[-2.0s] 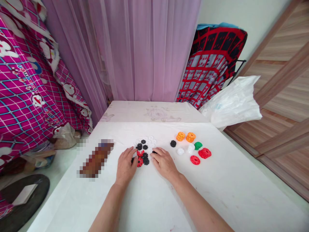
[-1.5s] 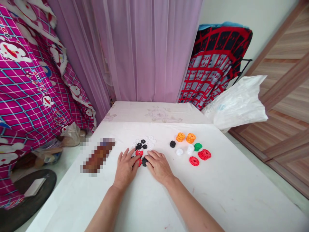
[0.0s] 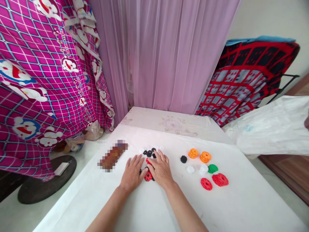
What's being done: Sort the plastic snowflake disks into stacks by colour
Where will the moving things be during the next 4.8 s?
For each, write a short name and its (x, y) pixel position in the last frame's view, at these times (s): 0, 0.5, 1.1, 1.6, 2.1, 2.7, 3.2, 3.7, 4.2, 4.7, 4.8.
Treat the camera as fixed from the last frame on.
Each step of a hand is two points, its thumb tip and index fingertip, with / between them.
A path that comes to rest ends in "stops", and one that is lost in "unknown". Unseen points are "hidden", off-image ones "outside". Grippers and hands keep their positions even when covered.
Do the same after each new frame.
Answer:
red snowflake disk: (149, 161) (155, 166) (155, 166) (155, 166) (155, 166) (155, 166) (155, 166) (155, 166) (155, 166) (156, 166) (155, 164)
white snowflake disk: hidden (152, 161) (153, 160) (194, 166) (194, 165) (174, 160) hidden hidden hidden hidden hidden
left hand: (147, 169)/(145, 158) (148, 173)/(149, 163) (146, 171)/(147, 162) (146, 170)/(146, 162) (145, 170)/(146, 162) (145, 170)/(146, 162) (149, 176)/(150, 163) (135, 161)/(136, 153) (133, 160)/(135, 153) (159, 181)/(156, 158) (159, 174)/(156, 155)
right hand: (149, 164)/(147, 160) (161, 163)/(158, 162) (154, 160)/(152, 163) (196, 164)/(194, 165) (194, 165)/(191, 166) (174, 161)/(171, 157) (156, 149)/(151, 147) (150, 154)/(148, 148) (149, 145)/(145, 144) (162, 151)/(158, 148) (160, 150)/(156, 144)

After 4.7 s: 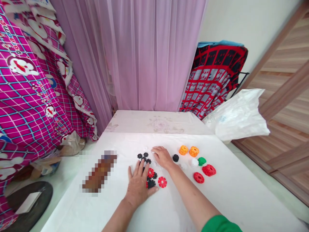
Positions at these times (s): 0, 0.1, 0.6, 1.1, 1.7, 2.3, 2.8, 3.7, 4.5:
red snowflake disk: (147, 185) hidden hidden hidden (131, 173) stops
red snowflake disk: (151, 173) (150, 170) (148, 165) (145, 162) (141, 163) stops
red snowflake disk: (162, 182) (162, 182) (162, 182) (162, 182) (157, 176) (145, 170) stops
white snowflake disk: hidden hidden hidden hidden hidden (166, 162) (172, 169) (184, 165) (183, 166)
black snowflake disk: (155, 175) (155, 173) (154, 172) (154, 172) (152, 170) (149, 164) stops
left hand: (156, 188)/(149, 164) (155, 180)/(149, 160) (141, 167)/(142, 159) (143, 164)/(145, 157) (155, 178)/(158, 178) (134, 171)/(136, 167) stops
right hand: (155, 154)/(149, 151) (152, 154)/(147, 148) (153, 154)/(149, 153) (156, 160)/(151, 158) (167, 157)/(162, 154) (166, 162)/(165, 158) (172, 170)/(174, 164) (183, 166)/(185, 161) (163, 169)/(162, 166)

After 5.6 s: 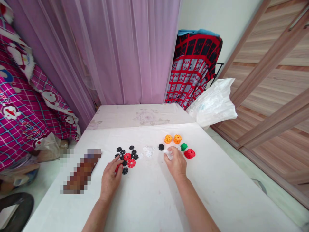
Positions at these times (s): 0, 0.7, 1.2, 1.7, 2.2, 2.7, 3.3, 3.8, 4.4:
white snowflake disk: hidden hidden hidden (149, 149) (161, 151) (170, 153) stops
right hand: (166, 155)/(168, 150) (168, 154)/(168, 150) (166, 153)/(167, 149) (150, 151)/(150, 149) (160, 152)/(161, 147) (169, 154)/(169, 150) (166, 154)/(164, 153) (151, 157)/(152, 154) (153, 159)/(154, 155)

